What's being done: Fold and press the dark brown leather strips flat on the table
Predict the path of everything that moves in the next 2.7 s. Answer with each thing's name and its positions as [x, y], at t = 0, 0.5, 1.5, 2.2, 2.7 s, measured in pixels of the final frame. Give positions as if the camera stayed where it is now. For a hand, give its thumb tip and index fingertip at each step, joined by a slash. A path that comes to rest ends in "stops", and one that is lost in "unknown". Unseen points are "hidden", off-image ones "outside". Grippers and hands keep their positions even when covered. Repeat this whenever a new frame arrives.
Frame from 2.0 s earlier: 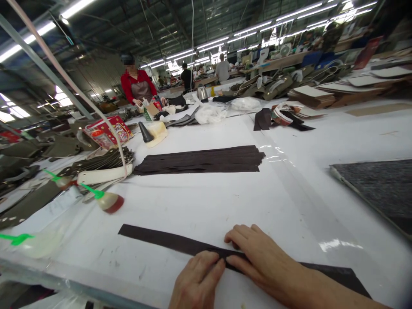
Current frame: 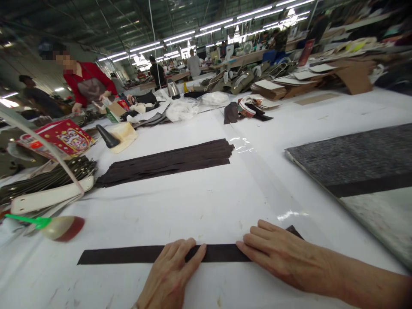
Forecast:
dark brown leather strip: [201, 253] [199, 254] [228, 253] [234, 253] [228, 255]
left hand: [181, 265]/[205, 246] [197, 263]/[217, 246] [234, 266]/[237, 250] [247, 258]/[255, 249] [247, 264]/[256, 247]
right hand: [255, 251]/[238, 248] [271, 254]/[253, 249] [315, 259]/[288, 250] [344, 265]/[314, 254] [310, 271]/[271, 249]

